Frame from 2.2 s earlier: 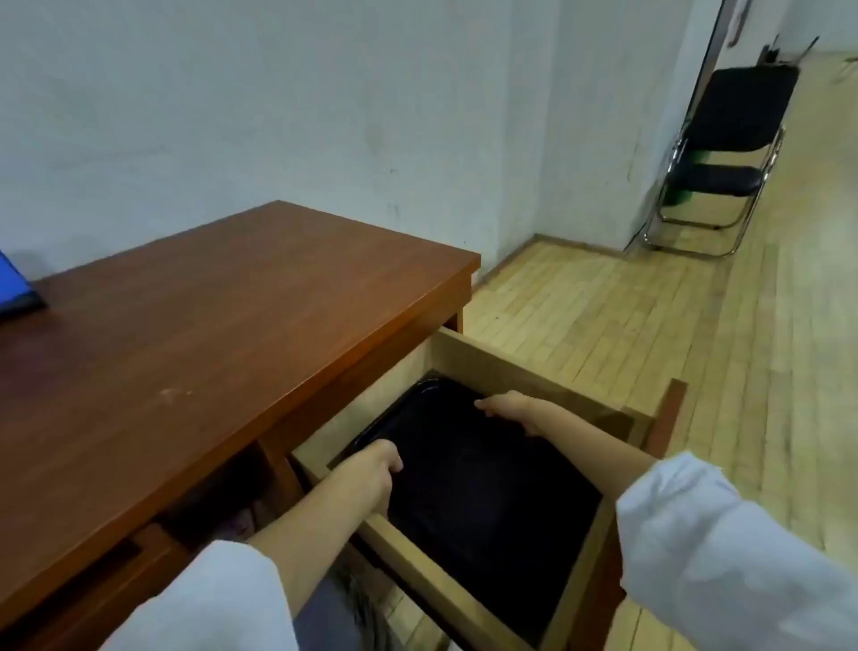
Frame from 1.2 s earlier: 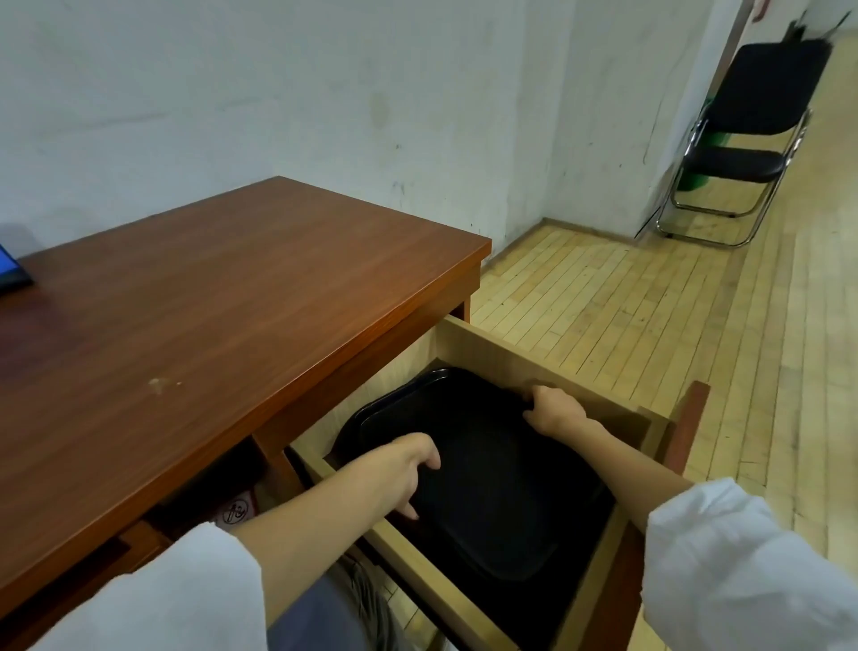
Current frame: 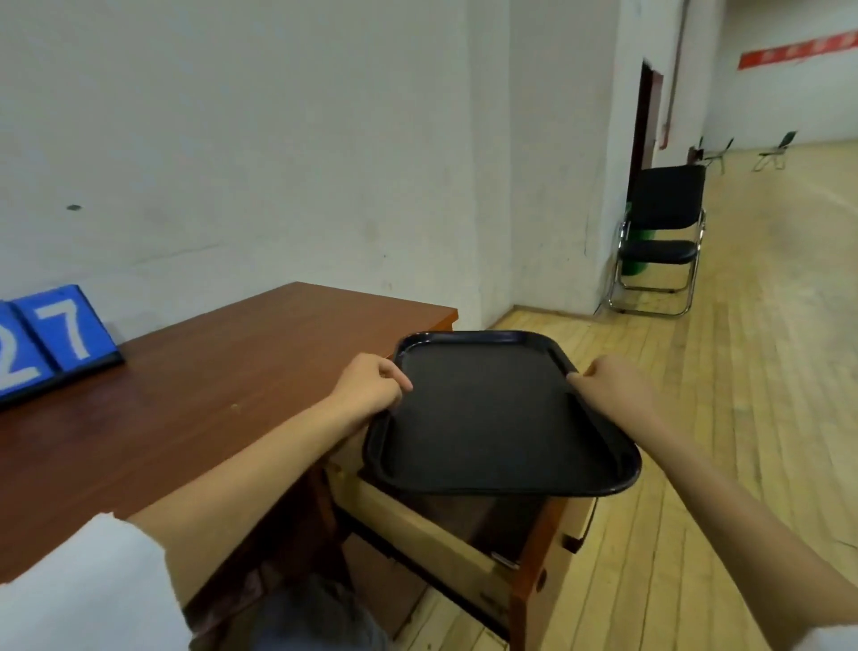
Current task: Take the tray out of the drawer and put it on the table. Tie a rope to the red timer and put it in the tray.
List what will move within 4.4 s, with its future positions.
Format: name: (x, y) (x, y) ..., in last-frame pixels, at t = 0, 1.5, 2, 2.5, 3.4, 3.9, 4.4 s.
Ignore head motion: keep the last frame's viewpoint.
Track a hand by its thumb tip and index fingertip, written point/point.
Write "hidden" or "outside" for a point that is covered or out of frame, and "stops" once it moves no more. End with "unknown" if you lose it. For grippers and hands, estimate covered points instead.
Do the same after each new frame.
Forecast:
black plastic tray: (493, 413) (39, 437) (15, 430) stops
red whistle-like timer with black cord: hidden hidden outside outside outside (46, 355) outside
left hand: (388, 401)/(413, 392) outside outside outside outside outside outside
right hand: (574, 377)/(589, 401) (133, 382)/(145, 374) outside outside outside (61, 333)/(38, 354) outside

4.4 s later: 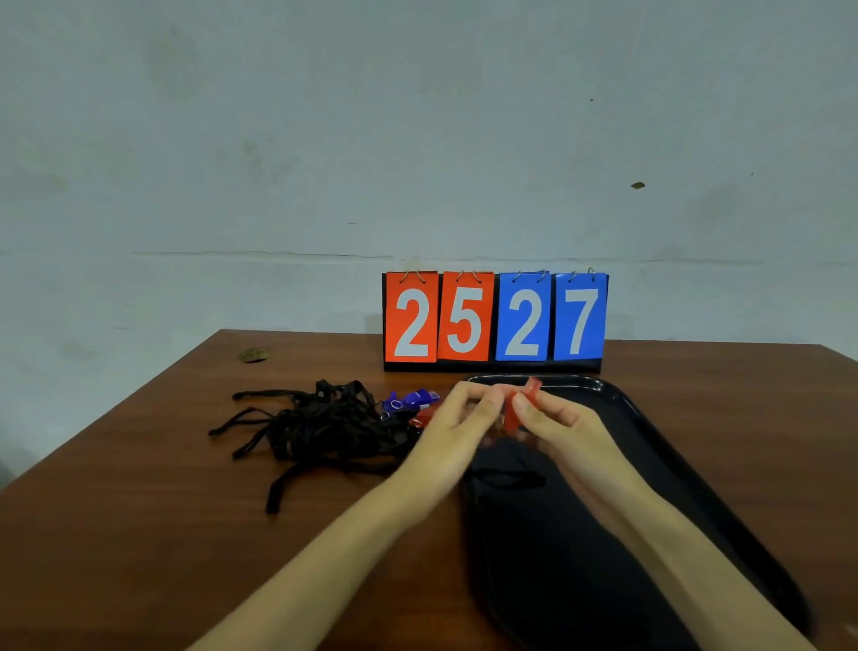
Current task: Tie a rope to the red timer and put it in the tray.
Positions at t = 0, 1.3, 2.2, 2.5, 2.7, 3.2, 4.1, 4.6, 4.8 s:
red whistle-like timer with black cord: (519, 404) (482, 414) (500, 443) (459, 487) (459, 448) (519, 386) (452, 459) (522, 382) (517, 399)
left hand: (509, 399)/(518, 402) (485, 407)/(476, 389) (470, 415)/(475, 411) (454, 386)/(456, 397) (439, 379)/(439, 407) (502, 427)/(508, 446) (471, 408)/(447, 446) (493, 416)/(499, 453) (511, 434)/(504, 459)
right hand: (513, 397)/(489, 390) (492, 428)/(480, 417) (510, 454)/(504, 442) (473, 490)/(472, 483) (475, 458)/(472, 450) (530, 404)/(538, 397) (481, 463)/(476, 456) (540, 401)/(544, 391) (537, 416)/(539, 402)

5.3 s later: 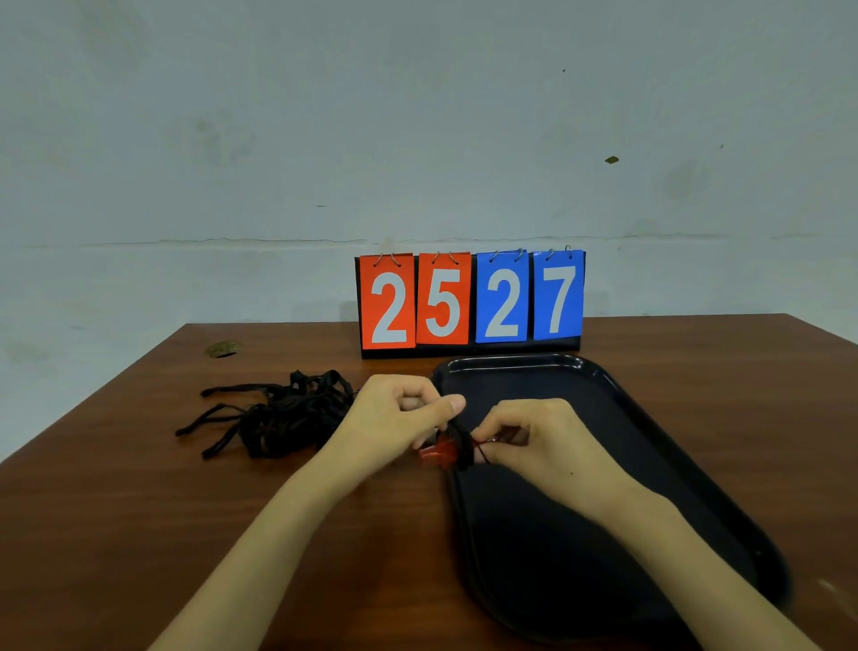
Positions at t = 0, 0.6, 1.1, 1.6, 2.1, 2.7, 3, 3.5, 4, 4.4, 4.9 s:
red whistle-like timer with black cord: (449, 451) (473, 375) (485, 405) (445, 474) (471, 385) (477, 421) (471, 438) (466, 429) stops
left hand: (461, 394)/(446, 425) (460, 392)/(464, 437) (488, 418)/(483, 448) (470, 406)/(446, 432) (457, 392)/(459, 446) (496, 438)/(475, 449) (486, 443)/(473, 435) (459, 414)/(456, 406) (450, 416)/(458, 413) (453, 416)/(460, 405) (465, 426)/(458, 419)
right hand: (473, 450)/(464, 444) (493, 399)/(494, 390) (507, 414)/(507, 404) (466, 473)/(463, 469) (489, 414)/(485, 410) (496, 425)/(497, 422) (480, 445)/(477, 440) (474, 434)/(473, 428) (481, 429)/(481, 422) (480, 428)/(481, 423) (481, 439)/(483, 436)

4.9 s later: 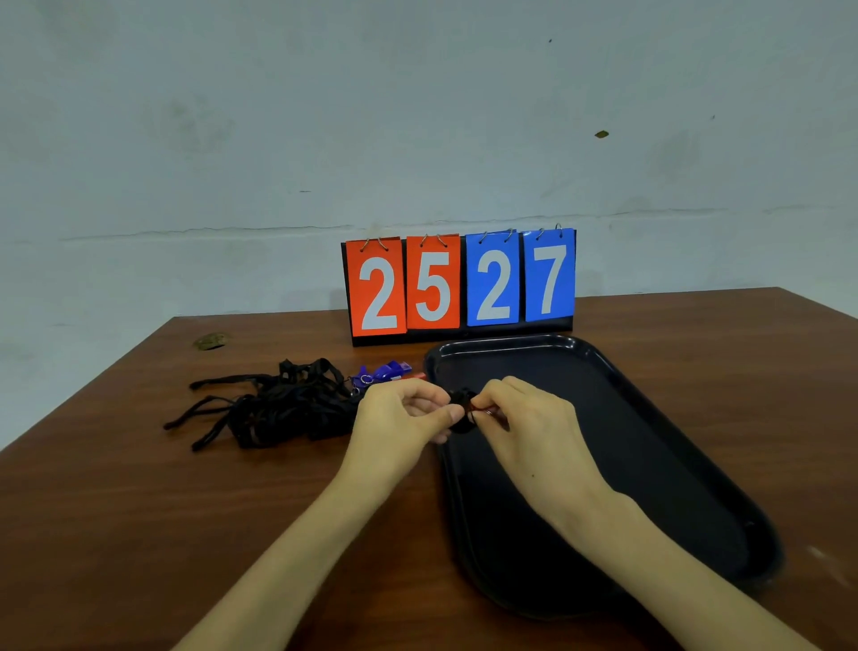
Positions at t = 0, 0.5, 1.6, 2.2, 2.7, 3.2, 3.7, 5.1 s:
left hand: (456, 409)/(449, 402) (444, 399)/(450, 386) (442, 390)/(433, 372) (450, 403)/(454, 393) (437, 398)/(441, 384) (452, 404)/(458, 407) (448, 405)/(459, 403) (433, 396)/(432, 369)
right hand: (473, 421)/(474, 418) (472, 421)/(475, 416) (472, 417)/(475, 413) (470, 428)/(476, 419) (466, 426)/(473, 422) (463, 426)/(467, 424) (469, 418)/(468, 414) (443, 423)/(439, 379)

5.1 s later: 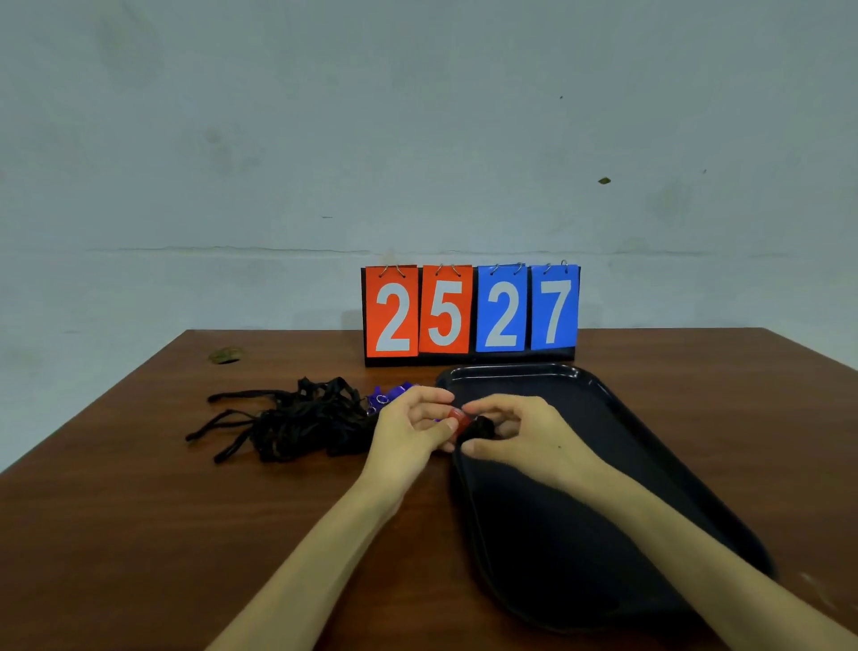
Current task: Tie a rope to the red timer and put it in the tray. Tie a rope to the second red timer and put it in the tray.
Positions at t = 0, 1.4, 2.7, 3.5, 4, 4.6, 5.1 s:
red whistle-like timer with black cord: (469, 428) (480, 408) (487, 392) stops
red whistle-like timer with black cord: (423, 404) (423, 404) (423, 404) (402, 440) (436, 399) (553, 388) (585, 388)
black whistle with grey tip: hidden (417, 429) (417, 416) (391, 416) (388, 460) (383, 467) (383, 467)
left hand: (452, 418)/(451, 393) (420, 427)/(412, 401) (424, 417)/(409, 399) (388, 417)/(390, 405) (393, 444)/(397, 428) (407, 371)/(400, 375) (341, 346)/(331, 369)
right hand: (462, 445)/(457, 403) (485, 383)/(487, 361) (476, 372)/(488, 346) (396, 463)/(392, 398) (441, 378)/(432, 367) (534, 358)/(533, 371) (574, 405)/(590, 382)

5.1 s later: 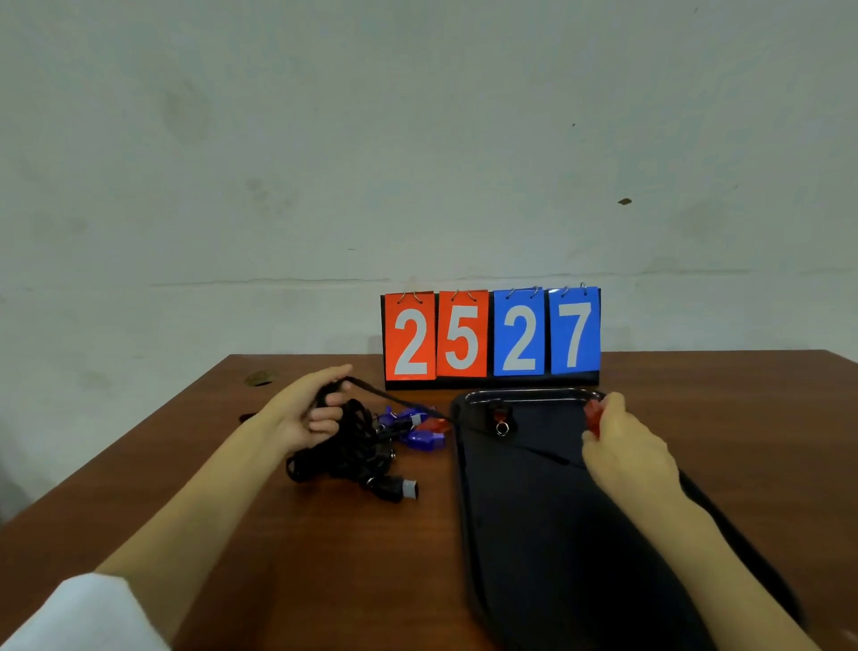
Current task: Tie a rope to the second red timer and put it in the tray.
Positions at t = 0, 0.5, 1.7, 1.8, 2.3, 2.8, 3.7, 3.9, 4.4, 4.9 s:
red whistle-like timer with black cord: (595, 413) (576, 394) (487, 446) (470, 466) (453, 433) (471, 433) (436, 465) (455, 424) (494, 408) (443, 493)
left hand: (353, 369)/(342, 391) (308, 374)/(310, 375) (466, 460)/(474, 455) (462, 450)/(473, 444) (453, 435)/(463, 458) (487, 474)/(488, 493) (460, 435)/(454, 485) (457, 434)/(462, 466) (492, 479)/(487, 479) (462, 453)/(458, 456)
right hand: (583, 431)/(600, 407) (552, 399)/(565, 374) (503, 444)/(484, 414) (488, 463)/(468, 448) (475, 450)/(463, 436) (486, 451)/(485, 436) (462, 476)/(456, 472) (479, 446)/(469, 445) (518, 423)/(517, 415) (473, 494)/(469, 491)

